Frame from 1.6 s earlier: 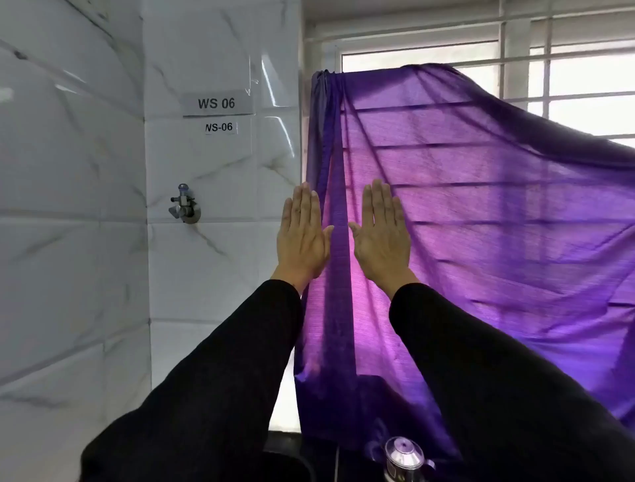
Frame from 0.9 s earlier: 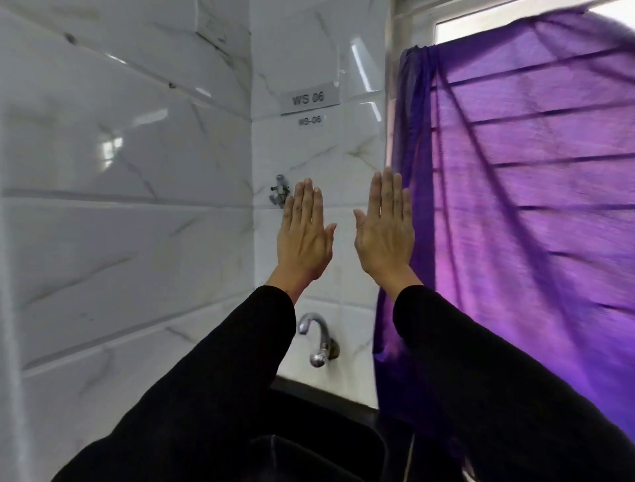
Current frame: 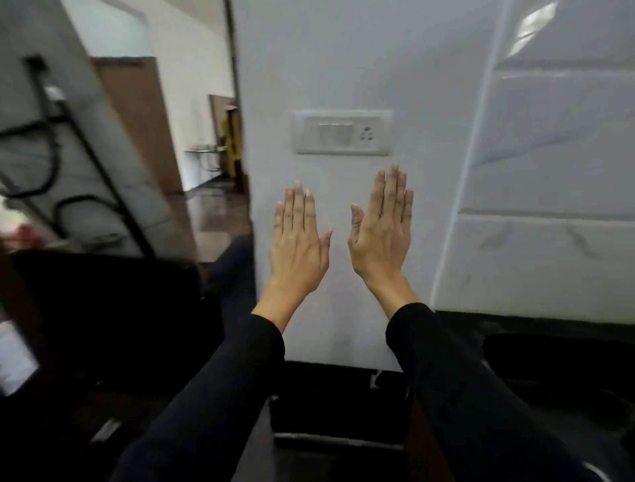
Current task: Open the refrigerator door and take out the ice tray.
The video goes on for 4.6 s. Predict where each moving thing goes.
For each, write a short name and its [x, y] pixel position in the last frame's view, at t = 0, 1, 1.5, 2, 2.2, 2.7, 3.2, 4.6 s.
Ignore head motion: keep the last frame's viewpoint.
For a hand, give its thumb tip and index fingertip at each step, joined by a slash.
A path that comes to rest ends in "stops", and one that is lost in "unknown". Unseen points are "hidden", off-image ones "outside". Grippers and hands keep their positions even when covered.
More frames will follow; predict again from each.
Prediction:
maroon refrigerator door: [15, 368] [15, 368] outside outside outside outside outside [23, 356]
left hand: [325, 229]/[302, 196] outside unknown
right hand: [359, 201]/[386, 172] outside unknown

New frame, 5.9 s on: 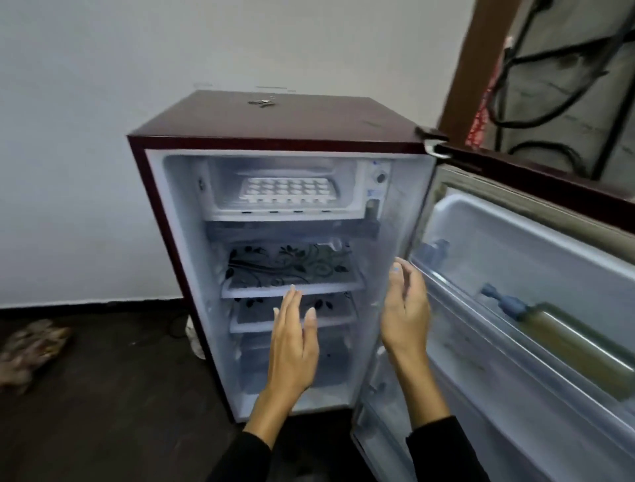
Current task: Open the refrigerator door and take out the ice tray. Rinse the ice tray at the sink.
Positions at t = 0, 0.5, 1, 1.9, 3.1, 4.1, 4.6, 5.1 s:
white ice tray: [288, 189] [288, 189] [286, 185] [299, 219] hidden hidden hidden hidden
left hand: [313, 308]/[301, 284] [251, 203]/[240, 198] [245, 190]/[233, 184] [243, 224]/[245, 212] outside unknown
right hand: [395, 264]/[392, 257] [316, 184]/[322, 187] [332, 183]/[338, 187] [353, 230]/[367, 220] unknown

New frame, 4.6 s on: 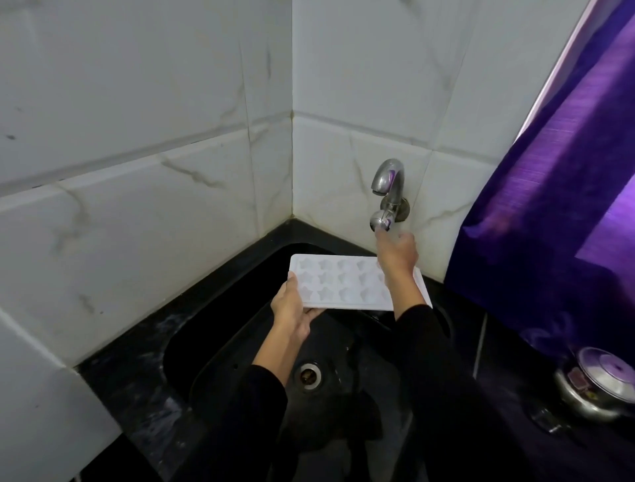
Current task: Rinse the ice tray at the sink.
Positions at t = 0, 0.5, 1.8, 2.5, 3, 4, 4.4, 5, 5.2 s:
white ice tray: [357, 282] [361, 279] [377, 291] [360, 292] [359, 302] [374, 308] [363, 299] [357, 297] [363, 302]
left hand: [296, 274]/[305, 277] [308, 269]/[318, 272] [315, 279]/[329, 285] [298, 282]/[311, 287] [294, 288]/[307, 293] [322, 294]/[338, 296] [310, 282]/[323, 281] [304, 283]/[318, 281] [306, 286]/[323, 288]
right hand: [378, 227]/[394, 232] [382, 212]/[382, 222] [339, 278]/[369, 261] [337, 282]/[362, 264] [334, 291]/[370, 270] [360, 290]/[354, 280] [376, 288]/[402, 276] [356, 282]/[383, 272] [312, 293]/[327, 271]

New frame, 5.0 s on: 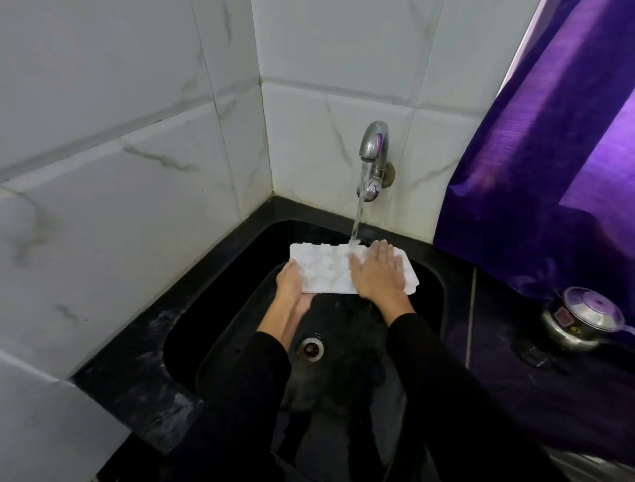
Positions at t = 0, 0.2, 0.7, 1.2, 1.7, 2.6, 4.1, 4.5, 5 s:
white ice tray: [352, 269] [359, 273] [339, 290] [335, 290] [335, 290] [398, 278] [305, 268] [302, 256] [331, 251]
left hand: [298, 262]/[311, 258] [300, 265]/[317, 264] [286, 279]/[306, 283] [283, 269]/[296, 285] [291, 283]/[296, 287] [337, 257]/[352, 270] [245, 262]/[258, 271] [245, 254]/[256, 263] [275, 244]/[287, 253]
right hand: [350, 255]/[375, 241] [308, 271]/[320, 247] [376, 303]/[374, 283] [366, 294]/[397, 265] [381, 279]/[397, 275] [466, 291]/[464, 291] [368, 267]/[367, 261] [367, 244]/[363, 246] [369, 182]/[368, 197]

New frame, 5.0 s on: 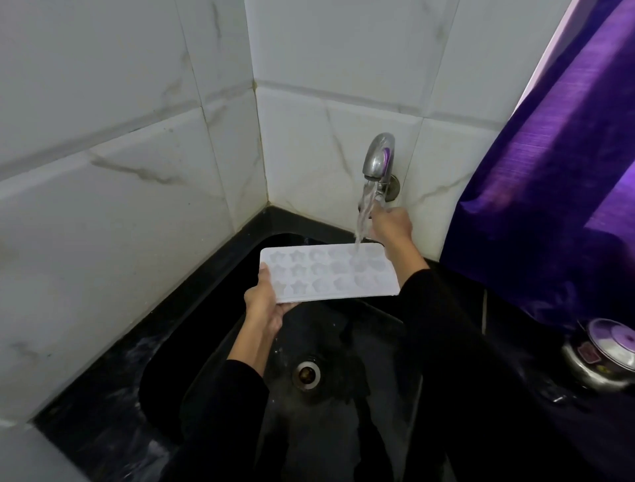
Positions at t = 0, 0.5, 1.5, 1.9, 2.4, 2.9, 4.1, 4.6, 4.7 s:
white ice tray: [329, 272] [337, 271] [338, 298] [334, 349] [336, 401] [339, 413] [352, 419] stops
left hand: [268, 265]/[281, 274] [280, 261]/[291, 271] [269, 288]/[284, 295] [255, 339]/[277, 347] [243, 377]/[284, 388] [245, 391]/[279, 402] [254, 405]/[287, 409] stops
right hand: [373, 198]/[371, 215] [361, 192]/[368, 206] [425, 260]/[418, 273] [421, 325]/[402, 341] [431, 381]/[417, 397] [447, 408]/[410, 365] [445, 414]/[400, 382] [445, 421]/[399, 388] [447, 425]/[402, 389]

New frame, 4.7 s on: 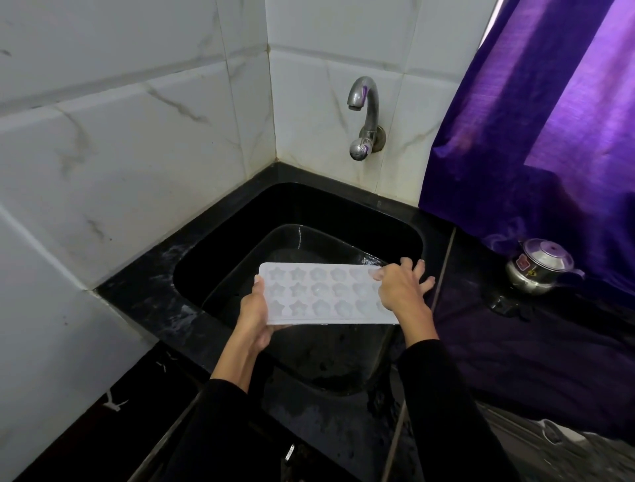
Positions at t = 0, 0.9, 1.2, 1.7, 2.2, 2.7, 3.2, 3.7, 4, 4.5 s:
right hand: [403, 298]/[373, 280] [398, 284]/[379, 260] [390, 293]/[360, 275] [394, 291]/[361, 268] [393, 291]/[360, 269] [389, 293]/[362, 284] [378, 289]/[339, 263] [376, 287]/[340, 262] stops

